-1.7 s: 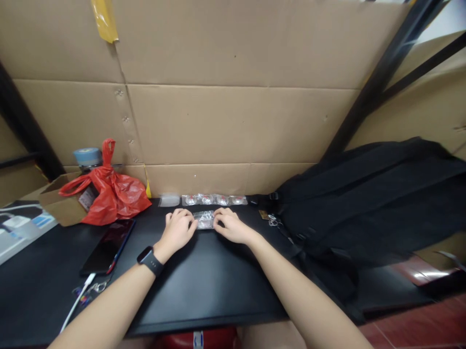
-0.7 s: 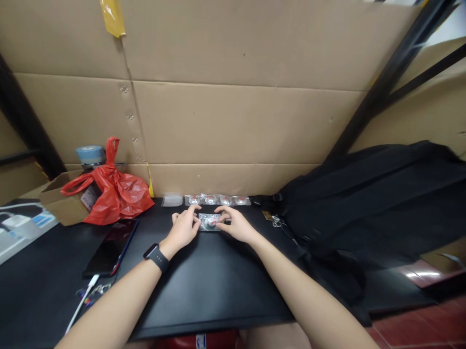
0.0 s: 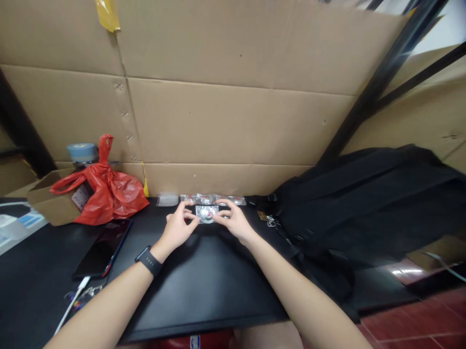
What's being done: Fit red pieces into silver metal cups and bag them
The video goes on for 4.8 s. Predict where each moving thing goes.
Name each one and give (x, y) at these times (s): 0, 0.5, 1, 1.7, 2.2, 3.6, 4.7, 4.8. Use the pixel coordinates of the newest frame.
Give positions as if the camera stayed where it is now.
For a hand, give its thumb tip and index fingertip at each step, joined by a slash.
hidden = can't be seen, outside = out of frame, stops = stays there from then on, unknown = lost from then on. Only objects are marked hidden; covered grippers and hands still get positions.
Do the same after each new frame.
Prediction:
clear bag with silver cups inside: (207, 213) (228, 198) stops
silver metal cup: hidden (223, 216) (223, 216) (223, 216) (224, 214) (226, 213) (198, 215) (198, 215)
small red piece: hidden hidden hidden hidden (186, 218) (192, 216) (195, 217) (196, 217)
left hand: (198, 219)/(195, 206) (184, 214)/(186, 203) (184, 214)/(186, 206) (180, 218)/(183, 212) (184, 218)/(185, 219) (191, 215)/(191, 219) (197, 218)/(199, 219) (196, 217)/(198, 217)
right hand: (212, 218)/(215, 204) (235, 197)/(236, 191) (234, 207)/(221, 201) (228, 208)/(221, 200) (222, 220)/(216, 213) (222, 220)/(221, 216) (198, 225)/(200, 211) (198, 225)/(200, 211)

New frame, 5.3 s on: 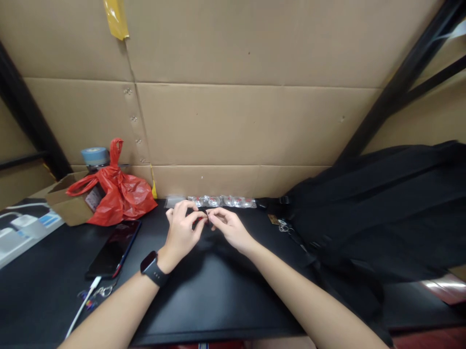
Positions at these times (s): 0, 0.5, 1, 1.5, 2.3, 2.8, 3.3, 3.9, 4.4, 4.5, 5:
silver metal cup: (209, 217) (217, 220) (208, 237) stops
silver metal cup: hidden hidden hidden (233, 216) (234, 213) (217, 212) (211, 216) stops
small red piece: (208, 217) (218, 219) (207, 235) stops
small red piece: hidden hidden hidden (193, 219) (193, 219) (206, 216) (209, 218) stops
left hand: (203, 218)/(205, 219) (208, 231)/(211, 227) (184, 216)/(188, 214) (193, 221)/(194, 220) (192, 219)/(192, 222) (203, 217)/(204, 220) (208, 218)/(207, 215) (208, 218)/(209, 218) (203, 218)/(210, 220) (203, 217)/(209, 220) (205, 216)/(205, 217)
right hand: (209, 217)/(208, 220) (219, 211)/(218, 218) (219, 218)/(218, 220) (231, 223)/(229, 218) (230, 221)/(229, 214) (217, 221)/(219, 210) (214, 222)/(215, 211) (213, 225)/(214, 211) (213, 223)/(214, 212) (214, 225)/(214, 211) (211, 216)/(210, 219)

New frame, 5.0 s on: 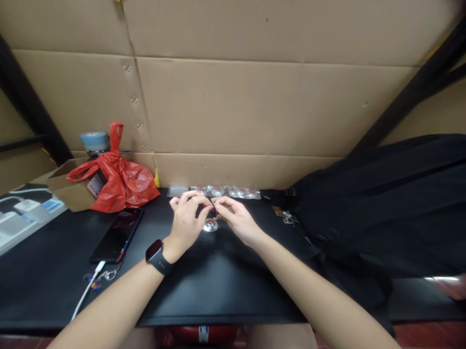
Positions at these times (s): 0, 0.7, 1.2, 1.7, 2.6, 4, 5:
silver metal cup: (210, 226) (210, 226) (208, 225) (214, 209) (223, 202) (232, 196) (239, 209)
silver metal cup: (213, 207) (213, 209) (199, 204) (209, 209) (219, 202) (228, 196) (234, 208)
small red piece: (210, 225) (210, 223) (210, 221) (216, 208) hidden hidden hidden
small red piece: (213, 208) (216, 210) (196, 203) (206, 208) (215, 205) (222, 199) (231, 210)
small clear plastic bag: hidden hidden hidden hidden (178, 191) (177, 190) (219, 213)
small clear plastic bag: hidden hidden hidden hidden hidden (173, 194) (171, 204)
left hand: (209, 205)/(209, 206) (214, 216)/(215, 216) (197, 202)/(198, 204) (206, 207)/(206, 209) (180, 204)/(186, 201) (173, 192)/(169, 190) (220, 235)/(224, 227)
right hand: (216, 206)/(214, 209) (218, 208)/(217, 212) (210, 225)/(210, 225) (212, 209)/(215, 210) (218, 208)/(218, 199) (225, 203)/(225, 194) (232, 218)/(228, 206)

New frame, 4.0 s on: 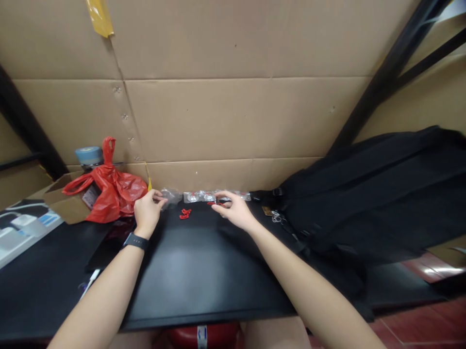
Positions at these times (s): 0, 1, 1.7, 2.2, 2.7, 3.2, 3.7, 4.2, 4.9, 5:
silver metal cup: (220, 200) (227, 211) (220, 222) (215, 218) (208, 216) stops
silver metal cup: (216, 200) (223, 211) (218, 220) (214, 217) (207, 215) stops
small red piece: (211, 204) (220, 213) hidden hidden hidden hidden hidden hidden hidden hidden
small clear plastic bag: (170, 198) (210, 217) (206, 216) (207, 218) (206, 218) (210, 222) (210, 223) (207, 224) (206, 216) (206, 217)
small clear plastic bag: (166, 202) (163, 211) stops
left hand: (166, 199)/(162, 197) (211, 238)/(215, 230) (210, 244)/(217, 233) (210, 245)/(217, 234) (210, 245)/(216, 237) (190, 227)/(201, 222) (200, 228)/(201, 225) (196, 229)/(199, 230) (199, 218)/(195, 227) (198, 218)/(196, 223)
right hand: (214, 207)/(214, 199) (221, 221)/(218, 210) (224, 228)/(216, 224) (216, 223)/(216, 217) (210, 218)/(209, 214) (215, 218)/(211, 221) (219, 222)/(211, 217) (216, 219)/(215, 220) (217, 217)/(218, 219) (215, 218)/(213, 215)

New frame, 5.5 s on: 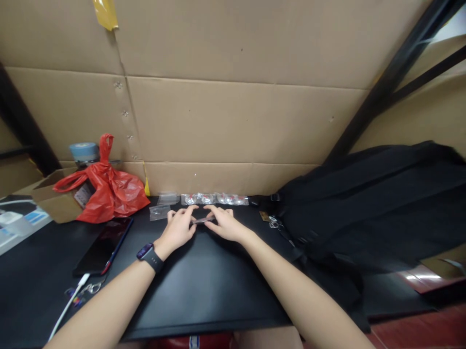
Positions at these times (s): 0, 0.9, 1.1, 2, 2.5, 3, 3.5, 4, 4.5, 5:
silver metal cup: (202, 220) (214, 201) (220, 195) hidden hidden hidden hidden hidden hidden hidden
silver metal cup: (202, 220) (214, 201) (220, 195) hidden hidden hidden hidden hidden hidden hidden
silver metal cup: hidden (224, 216) (224, 216) (223, 216) (227, 209) (200, 213) (198, 211) (205, 221) (207, 236) (212, 237)
small red piece: hidden hidden hidden (185, 214) (191, 214) (196, 213) (196, 212) (207, 219) (209, 233) (214, 236)
small clear plastic bag: (202, 220) (213, 201) (218, 195) stops
left hand: (196, 224)/(199, 209) (185, 210)/(185, 201) (172, 208)/(173, 198) (184, 214)/(184, 217) (188, 213)/(188, 216) (194, 214)/(195, 216) (194, 213)/(195, 215) (179, 210)/(181, 208) (179, 220)/(182, 217) (182, 220)/(180, 224)
right hand: (206, 223)/(202, 210) (220, 204)/(224, 194) (225, 197)/(227, 188) (221, 220)/(218, 214) (219, 216)/(221, 212) (200, 223)/(201, 208) (198, 216)/(199, 215) (208, 217)/(209, 221) (207, 224)/(209, 227) (224, 220)/(223, 216)

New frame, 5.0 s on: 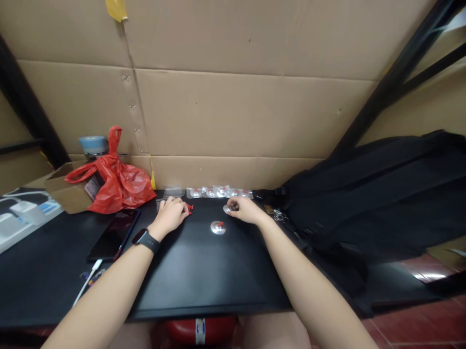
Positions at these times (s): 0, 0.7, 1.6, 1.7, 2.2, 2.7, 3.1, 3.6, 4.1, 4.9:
silver metal cup: (218, 228) (218, 228) (218, 228) (218, 228) (218, 228) (218, 228) (218, 228) (218, 228) (213, 214) (207, 210)
silver metal cup: (232, 207) (223, 201) (207, 200) (206, 199) (204, 204) (200, 205) (205, 202) (209, 212) (207, 213) (204, 211)
small red piece: (220, 226) (220, 226) (220, 226) (220, 226) (220, 226) (220, 226) (220, 226) (220, 226) (215, 213) hidden
small red piece: (189, 211) (200, 208) (205, 202) (205, 202) (203, 205) (199, 206) (205, 203) (209, 211) (203, 211) (200, 211)
left hand: (188, 212)/(186, 216) (200, 210)/(200, 207) (202, 203)/(202, 203) (201, 203)/(202, 204) (201, 205)/(202, 206) (198, 204)/(199, 205) (199, 201)/(201, 202) (208, 214)/(208, 214) (202, 211)/(203, 213) (202, 211)/(203, 211)
right hand: (229, 212)/(228, 208) (218, 209)/(218, 201) (210, 202)/(207, 205) (209, 202)/(207, 205) (203, 212)/(206, 205) (201, 211)/(205, 202) (207, 204)/(211, 198) (212, 210)/(211, 200) (215, 214)/(215, 216) (205, 215)/(205, 206)

